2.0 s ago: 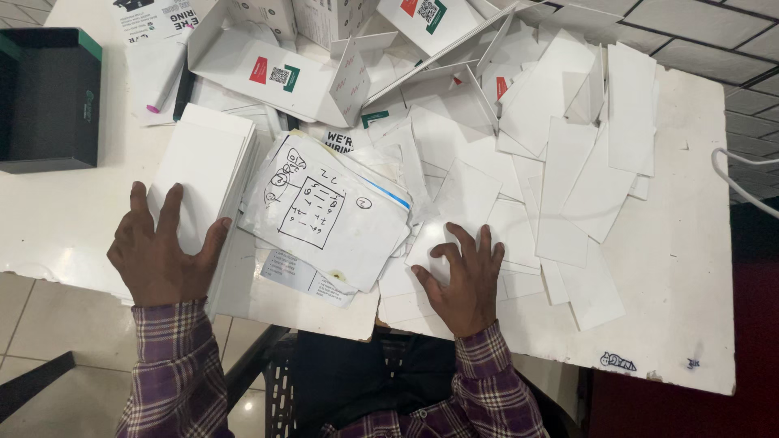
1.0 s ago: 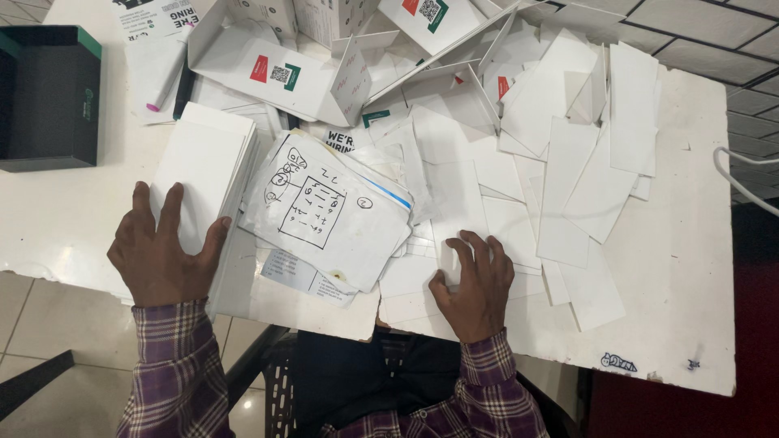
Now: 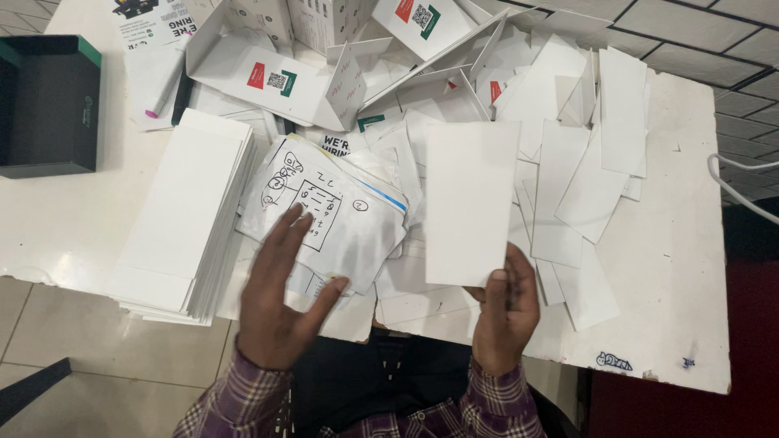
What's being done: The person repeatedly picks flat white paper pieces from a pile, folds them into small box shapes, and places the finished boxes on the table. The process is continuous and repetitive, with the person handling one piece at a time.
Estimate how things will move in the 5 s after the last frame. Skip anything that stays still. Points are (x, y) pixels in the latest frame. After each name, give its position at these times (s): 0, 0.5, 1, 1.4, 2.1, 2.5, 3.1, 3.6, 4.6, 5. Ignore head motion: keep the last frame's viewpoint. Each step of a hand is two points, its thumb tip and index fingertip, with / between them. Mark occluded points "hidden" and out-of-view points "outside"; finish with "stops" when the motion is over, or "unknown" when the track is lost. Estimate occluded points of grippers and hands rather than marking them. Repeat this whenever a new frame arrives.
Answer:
flat white paper strip: (470, 203) (330, 243) (198, 192) (196, 194) (194, 195) (194, 196) (195, 193) (186, 205) stops
flat white paper strip: hidden (465, 226) (465, 226) (465, 226) (465, 226) (465, 226) (465, 226) (464, 232) (468, 236) (456, 249)
left hand: (346, 282)/(303, 220) (376, 293)/(296, 212) (230, 225)/(179, 165) (218, 231)/(184, 183) (230, 208)/(203, 162) (229, 206)/(204, 161) (230, 204)/(201, 159) (376, 258)/(360, 212) (435, 341)/(409, 270) (417, 320)/(382, 261)
right hand: (500, 274)/(503, 249) (385, 331)/(377, 301) (444, 251)/(449, 228) (443, 253)/(448, 230) (443, 254)/(447, 232) (443, 254)/(448, 231) (444, 254)/(448, 231) (442, 254)/(455, 241) (455, 254)/(459, 240) (498, 251)/(532, 233)

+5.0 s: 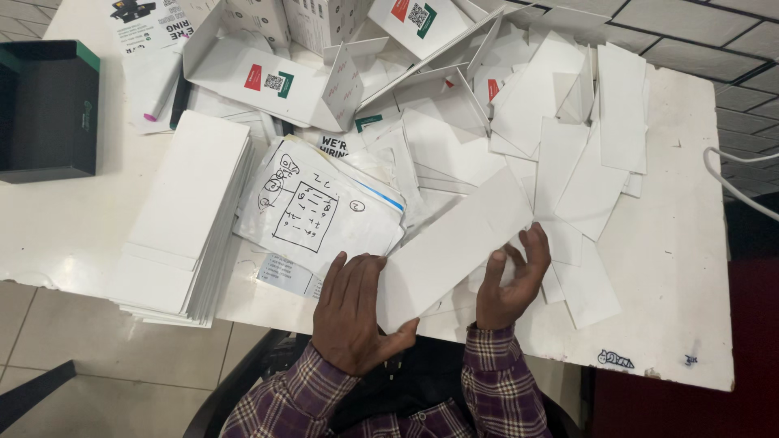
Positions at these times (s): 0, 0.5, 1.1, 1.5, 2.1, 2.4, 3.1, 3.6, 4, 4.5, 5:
flat white paper strip: (453, 249) (480, 248) (454, 256) (450, 254) (227, 184) (197, 200) (192, 192) (193, 195) (198, 193) (187, 208) (187, 208)
left hand: (415, 321)/(378, 262) (425, 318)/(391, 256) (422, 300)/(400, 244) (434, 317)/(396, 245) (267, 249)/(168, 180) (220, 241)/(152, 179) (230, 240)/(153, 197) (272, 161)/(225, 92) (262, 150)/(230, 121) (342, 186)/(303, 132) (424, 251)/(412, 203)
right hand: (496, 252)/(529, 233) (508, 268)/(494, 252) (469, 269)/(471, 290) (471, 266)/(454, 280) (457, 268)/(446, 256) (450, 267)/(439, 256) (447, 267)/(440, 256) (449, 266)/(440, 256) (449, 264)/(440, 254) stops

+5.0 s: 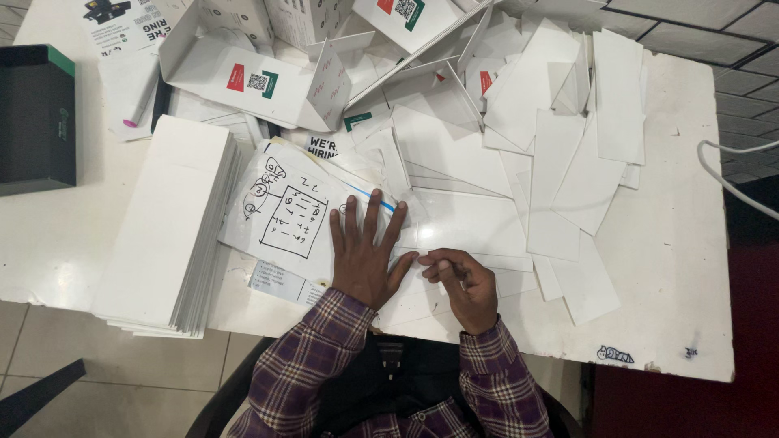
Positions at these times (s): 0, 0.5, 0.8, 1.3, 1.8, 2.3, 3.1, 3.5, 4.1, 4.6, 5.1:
flat white paper strip: (593, 178) (593, 178) (589, 178) (579, 171) (577, 176) (509, 211) (212, 161) (146, 215) (158, 207) (162, 203) (168, 204)
left hand: (416, 254)/(402, 205) (412, 252)/(400, 206) (412, 253)/(401, 206) (411, 254)/(400, 207) (410, 253)/(391, 205) (466, 314)/(427, 233) (280, 246)/(196, 183) (190, 244)/(126, 203) (196, 234)/(132, 194) (202, 235)/(163, 194) (217, 236)/(149, 190)
right hand: (440, 263)/(430, 254) (544, 205)/(593, 190) (551, 208)/(579, 196) (532, 198)/(578, 189) (570, 251)/(575, 234) (510, 331)/(494, 264) (449, 249)/(466, 224) stops

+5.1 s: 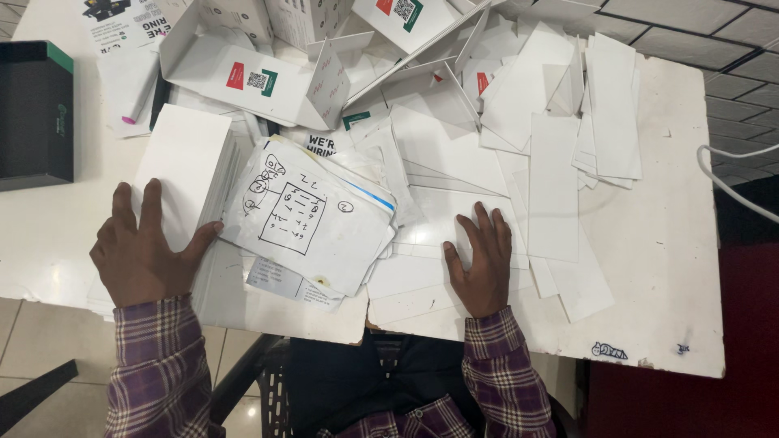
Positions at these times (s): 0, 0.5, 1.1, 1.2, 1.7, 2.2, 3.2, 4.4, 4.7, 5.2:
flat white paper strip: (554, 186) (553, 185) (544, 200) (544, 201) (551, 206) (507, 207) (337, 199) (170, 188) (168, 193) (165, 204)
left hand: (219, 230)/(151, 184) (217, 229)/(157, 190) (218, 230)/(159, 187) (217, 230)/(157, 187) (217, 230)/(157, 188) (247, 235)/(190, 198) (362, 268)/(298, 197) (213, 231)/(153, 190) (209, 229)/(153, 188) (218, 228)/(152, 188)
right hand: (447, 244)/(462, 219) (520, 229)/(563, 214) (527, 253)/(562, 232) (527, 253)/(561, 233) (535, 255)/(564, 242) (520, 291)/(513, 244) (443, 242)/(453, 221) (443, 240)/(456, 215) (442, 242)/(455, 216) (485, 235)/(504, 210)

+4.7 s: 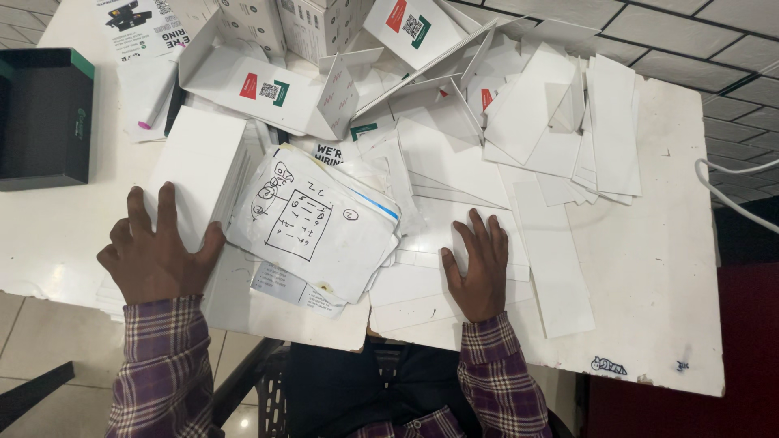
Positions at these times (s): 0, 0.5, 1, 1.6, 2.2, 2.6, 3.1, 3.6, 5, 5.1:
flat white paper strip: (554, 258) (554, 258) (553, 255) (541, 250) (444, 253) (451, 259) (392, 268) (256, 151) (193, 183) (194, 181)
left hand: (217, 232)/(165, 190) (225, 231)/(164, 190) (224, 230)/(163, 190) (225, 230)/(164, 190) (327, 270)/(284, 220) (450, 351)/(401, 239) (447, 323)/(412, 251) (309, 243)/(191, 173) (229, 224)/(149, 185) (228, 224)/(148, 183)
right hand: (445, 250)/(458, 225) (487, 245)/(506, 221) (528, 250)/(566, 236) (522, 255)/(548, 250) (447, 291)/(461, 256) (474, 306)/(452, 251) (444, 307)/(424, 274) (453, 258)/(474, 232) (450, 258)/(465, 236) (453, 259)/(467, 237)

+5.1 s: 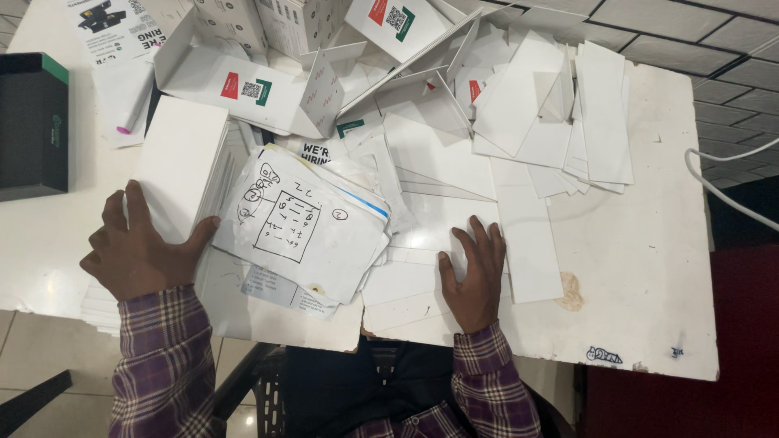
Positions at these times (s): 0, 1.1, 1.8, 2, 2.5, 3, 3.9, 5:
flat white paper strip: (528, 231) (528, 228) (521, 228) (526, 223) (498, 232) (357, 261) (169, 187) (177, 183)
left hand: (215, 228)/(130, 189) (218, 231)/(128, 187) (220, 232)/(134, 188) (221, 229)/(131, 187) (319, 275)/(273, 218) (394, 314)/(321, 222) (204, 232)/(152, 186) (213, 223)/(146, 182)
right hand: (443, 256)/(457, 233) (534, 250)/(551, 237) (499, 261)/(542, 236) (514, 262)/(548, 243) (518, 281)/(498, 245) (407, 331)/(390, 288) (437, 253)/(449, 225) (430, 258)/(450, 227)

